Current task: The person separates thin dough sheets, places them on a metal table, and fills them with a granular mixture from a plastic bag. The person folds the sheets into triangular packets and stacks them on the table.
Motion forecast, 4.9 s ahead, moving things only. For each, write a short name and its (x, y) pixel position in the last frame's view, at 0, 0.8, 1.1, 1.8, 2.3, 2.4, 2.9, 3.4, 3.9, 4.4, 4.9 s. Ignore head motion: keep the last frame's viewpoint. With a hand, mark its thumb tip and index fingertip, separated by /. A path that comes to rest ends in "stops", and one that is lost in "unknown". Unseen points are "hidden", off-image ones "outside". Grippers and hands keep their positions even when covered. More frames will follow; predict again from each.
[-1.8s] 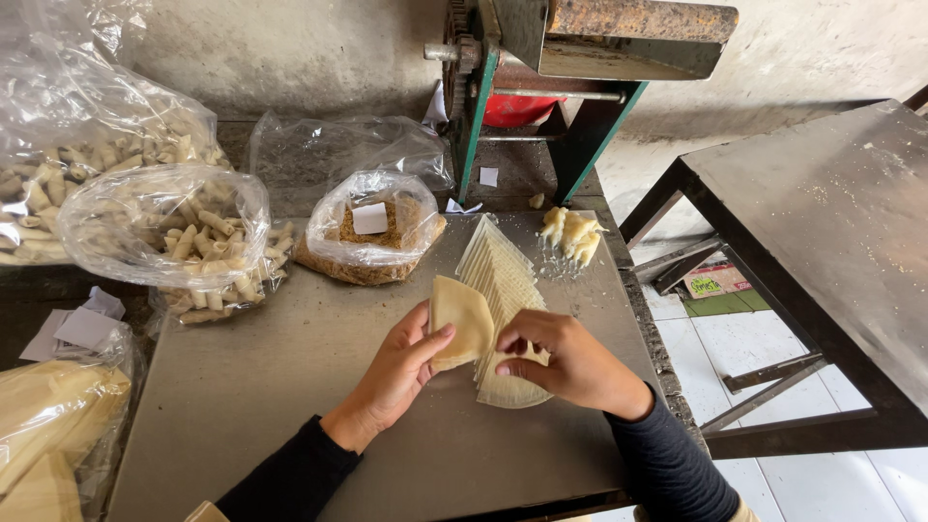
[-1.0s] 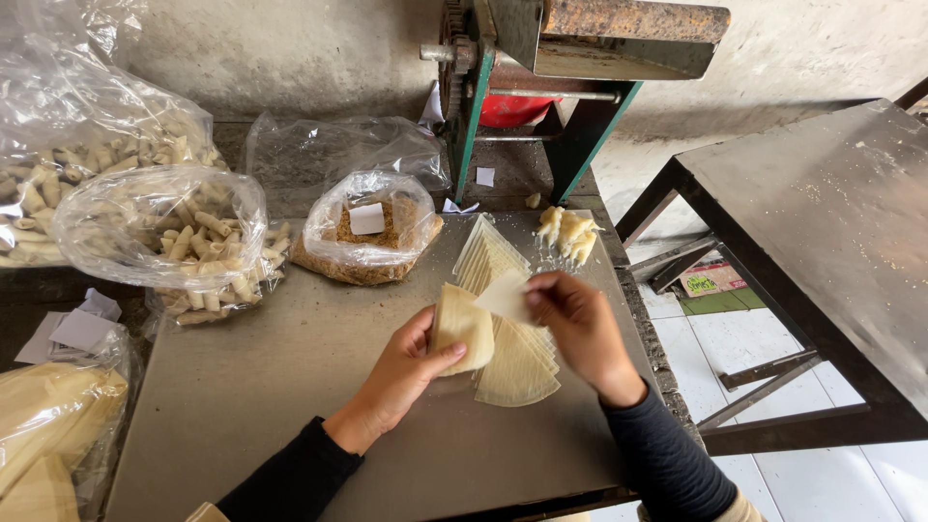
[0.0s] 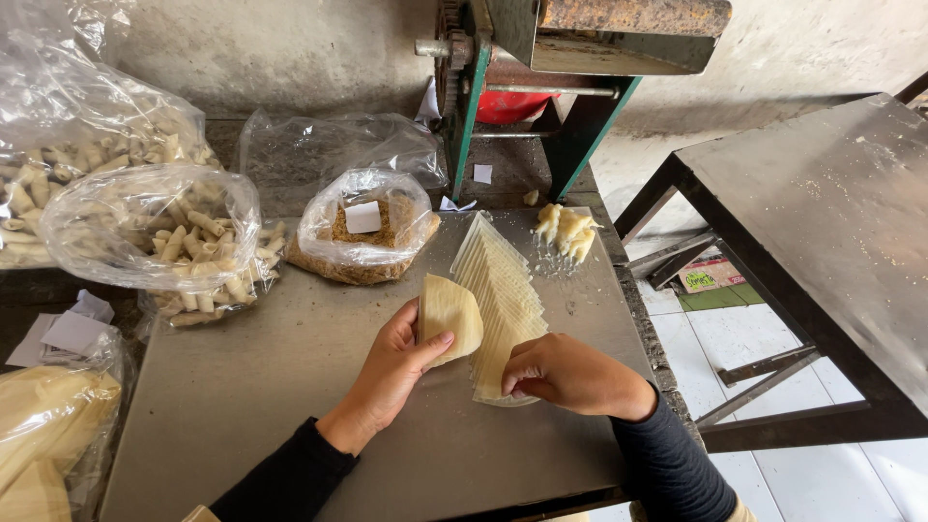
stack of thin dough sheets: (450, 318) (463, 323) (471, 327) (465, 327) (463, 330) (461, 333) (439, 353) (427, 337) (431, 338) (441, 347) (461, 372)
thin triangular dough sheet: (506, 365) (511, 372) (509, 388) (509, 388) (509, 388) (509, 388) (509, 388) hidden hidden hidden hidden
thin triangular dough sheet: hidden hidden hidden (469, 333) (468, 335) (467, 341) (519, 322) (503, 401) (506, 401) (507, 418) (492, 442)
left hand: (449, 333)/(450, 298) (460, 343)/(459, 302) (470, 374)/(472, 308) (476, 361)/(473, 311) (466, 365)/(465, 312) (464, 367)/(462, 315) (437, 360)/(442, 327) (421, 343)/(426, 312) (425, 347)/(430, 313) (433, 355)/(445, 324) (458, 415)/(475, 349)
right hand: (517, 391)/(509, 392) (506, 396)/(506, 384) (492, 373)/(490, 353) (486, 362)/(485, 358) (481, 357)/(476, 351) (473, 362)/(474, 348) (543, 318)/(534, 309) (515, 412)/(504, 401) (511, 446)/(496, 429) (494, 461)/(496, 425) (479, 407)/(480, 392)

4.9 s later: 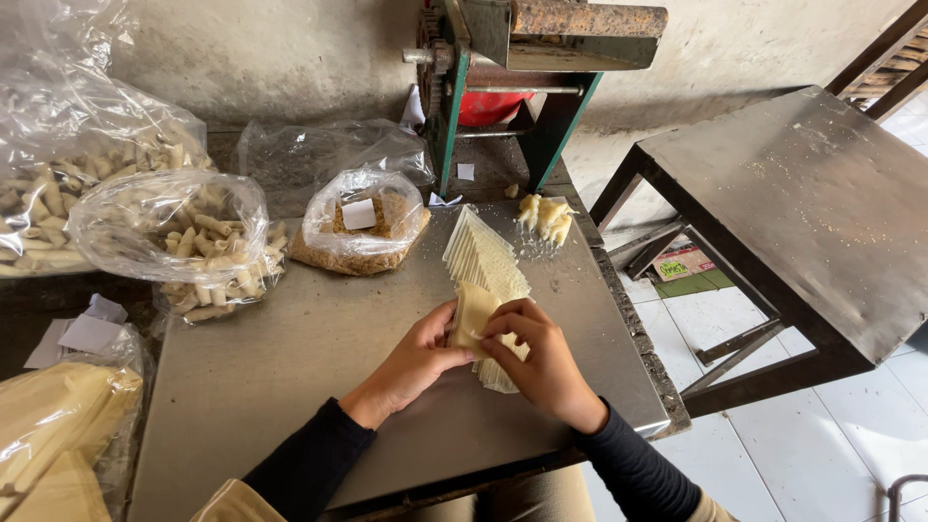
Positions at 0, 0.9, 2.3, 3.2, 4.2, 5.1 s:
stack of thin dough sheets: (473, 318) (446, 294) (472, 311) (467, 316) (445, 283) (457, 289)
thin triangular dough sheet: (477, 319) (507, 347) (505, 366) (505, 366) hidden hidden
thin triangular dough sheet: hidden hidden (475, 312) (485, 304) (512, 319) (515, 349)
left hand: (474, 350)/(482, 300) (442, 309)/(444, 275) (468, 348)/(474, 291) (472, 338)/(472, 291) (442, 300)/(435, 266) (454, 310)/(447, 270)
right hand: (490, 343)/(490, 331) (521, 361)/(501, 342) (489, 343)/(487, 332) (505, 305)/(497, 305) (525, 352)/(514, 342) (530, 392)/(508, 373)

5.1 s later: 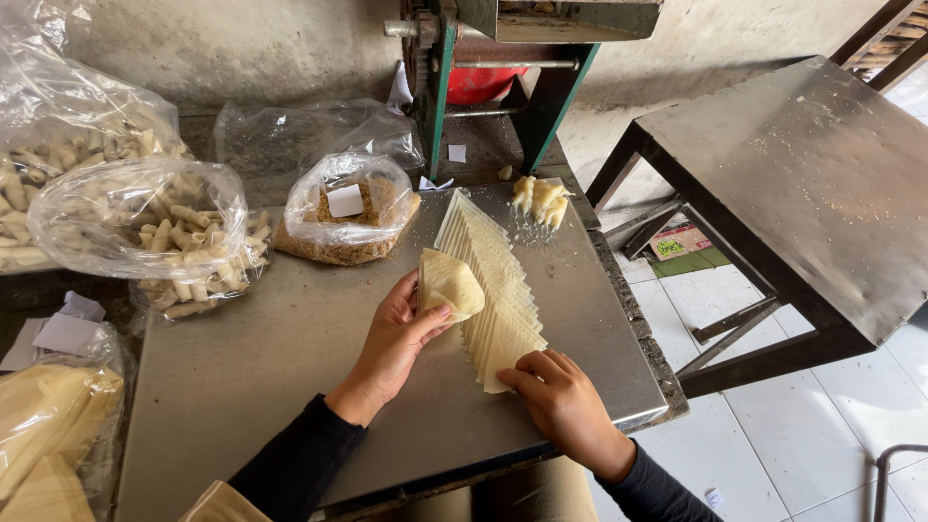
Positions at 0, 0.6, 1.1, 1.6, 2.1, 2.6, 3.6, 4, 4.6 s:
stack of thin dough sheets: (448, 286) (473, 314) (470, 309) (421, 272) (422, 279) (429, 283) (468, 332) (453, 318) (447, 309)
thin triangular dough sheet: (510, 352) (512, 376) (512, 376) (512, 376) hidden hidden hidden hidden hidden
thin triangular dough sheet: hidden (478, 317) (531, 283) (554, 287) (517, 353) (519, 364) (515, 381) (515, 381) hidden
thin triangular dough sheet: hidden hidden hidden hidden hidden hidden (489, 321) (531, 301) (515, 337)
left hand: (446, 309)/(438, 265) (475, 347)/(480, 305) (453, 325)/(455, 283) (413, 293)/(409, 258) (415, 293)/(417, 269) (422, 295)/(425, 270) (453, 320)/(479, 317) (440, 309)/(455, 302) (431, 302)/(446, 292)
right hand: (527, 393)/(504, 374) (480, 360)/(487, 338) (568, 278)/(558, 269) (561, 291)/(559, 285) (539, 400)/(511, 372) (529, 407)/(508, 383) (513, 343)/(504, 335) (566, 298)/(546, 294) (545, 340)/(532, 331)

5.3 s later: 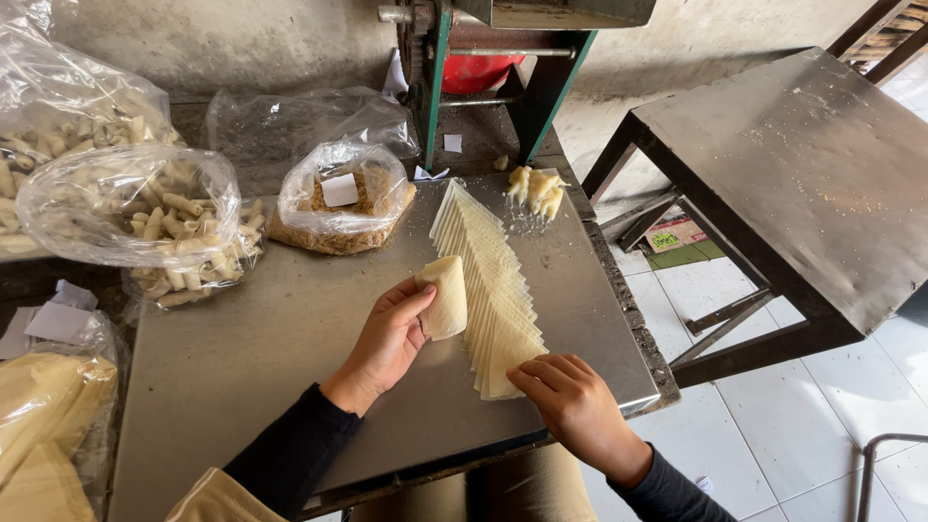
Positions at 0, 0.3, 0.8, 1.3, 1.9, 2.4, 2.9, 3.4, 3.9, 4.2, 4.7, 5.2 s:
stack of thin dough sheets: (444, 296) (447, 298) (453, 302) (481, 323) (475, 315) (443, 290) (445, 291) (456, 300) (478, 321) (489, 330) (457, 301) (467, 320)
thin triangular dough sheet: hidden hidden hidden (484, 323) (554, 292) (524, 323) (522, 357) (520, 363) (522, 379) (522, 379) (522, 379) hidden
thin triangular dough sheet: hidden hidden hidden hidden hidden hidden hidden hidden hidden (498, 325) (563, 317) (543, 370)
left hand: (430, 289)/(445, 280) (433, 291)/(449, 282) (440, 295)/(457, 284) (468, 339)/(488, 314) (451, 316)/(473, 304) (427, 290)/(443, 274) (430, 291)/(448, 276) (446, 299)/(464, 285) (473, 336)/(487, 317) (477, 345)/(496, 328) (450, 302)/(468, 286) (471, 328)/(474, 310)
right hand: (536, 391)/(514, 371) (538, 396)/(512, 375) (521, 403)/(511, 377) (501, 350)/(499, 334) (588, 283)/(561, 280) (541, 348)/(529, 338) (535, 394)/(513, 377) (524, 405)/(509, 387) (500, 392)/(517, 339) (512, 352)/(505, 338) (556, 325)/(547, 317) (559, 403)/(532, 385)

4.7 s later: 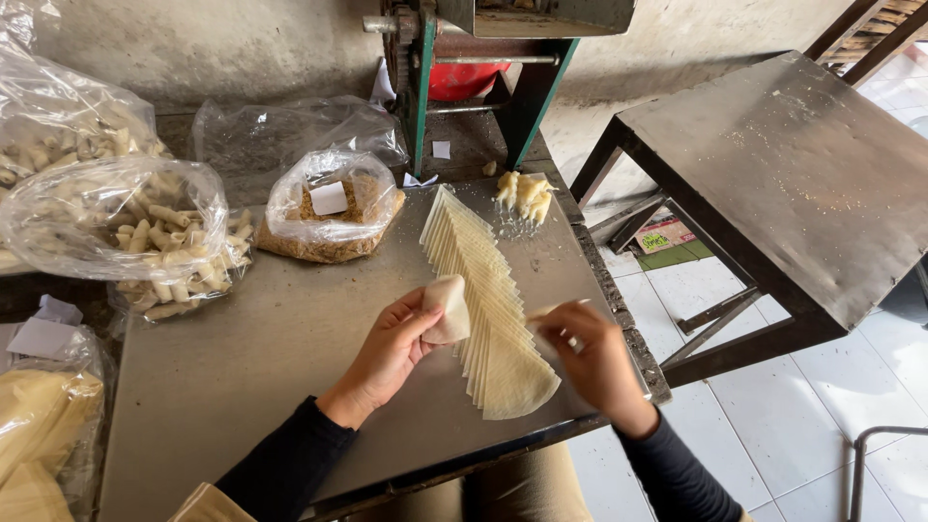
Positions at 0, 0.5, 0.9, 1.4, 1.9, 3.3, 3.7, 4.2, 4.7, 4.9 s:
stack of thin dough sheets: (447, 309) (440, 325) (451, 384) (533, 390) stops
thin triangular dough sheet: (552, 322) (534, 376) (548, 383) hidden hidden hidden hidden hidden hidden hidden
left hand: (439, 310)/(457, 293) (461, 336)/(464, 317) (491, 402)/(490, 379) (597, 442)/(593, 390) (558, 440)/(536, 405) (567, 438)/(500, 369) (578, 431)/(503, 345) (577, 400)/(505, 323) stops
right hand: (546, 331)/(537, 323) (551, 408)/(523, 391) (557, 421)/(535, 408) (602, 404)/(575, 380) (579, 408)/(582, 387) (590, 242)/(559, 221) (607, 299)/(570, 273) (592, 369)/(542, 367) (612, 298)/(567, 279) (616, 242)/(576, 212)

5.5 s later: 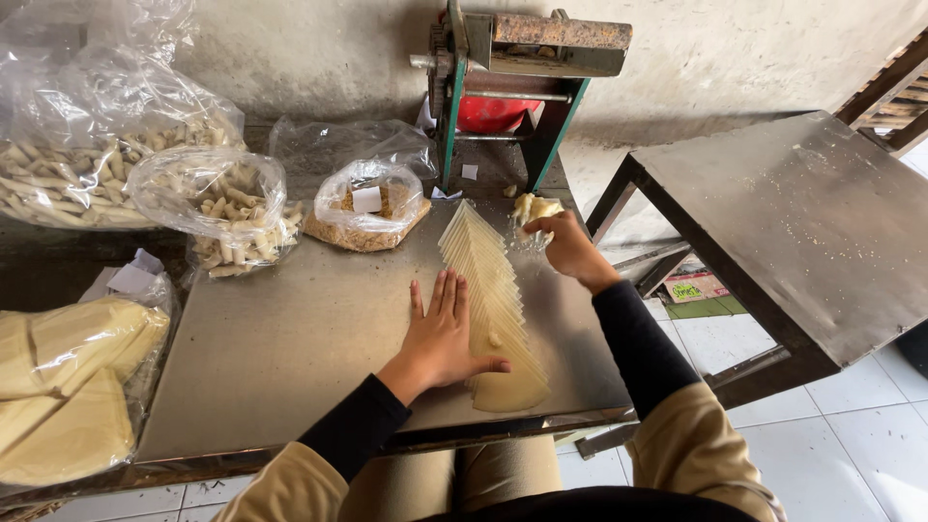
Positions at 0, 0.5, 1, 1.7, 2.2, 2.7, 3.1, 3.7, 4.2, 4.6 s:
left hand: (510, 373)/(457, 277) (503, 364)/(458, 267) (505, 360)/(458, 265) (500, 346)/(455, 254) (500, 346)/(456, 254) (499, 343)/(454, 253) (498, 316)/(452, 239) stops
right hand: (550, 252)/(514, 234) (529, 285)/(483, 275) (544, 302)/(490, 302) (518, 298)/(478, 296) (507, 258)/(468, 254) (527, 234)/(482, 211) (512, 260)/(472, 248) (517, 248)/(479, 232) (498, 250)/(461, 235) (494, 222)/(461, 208)

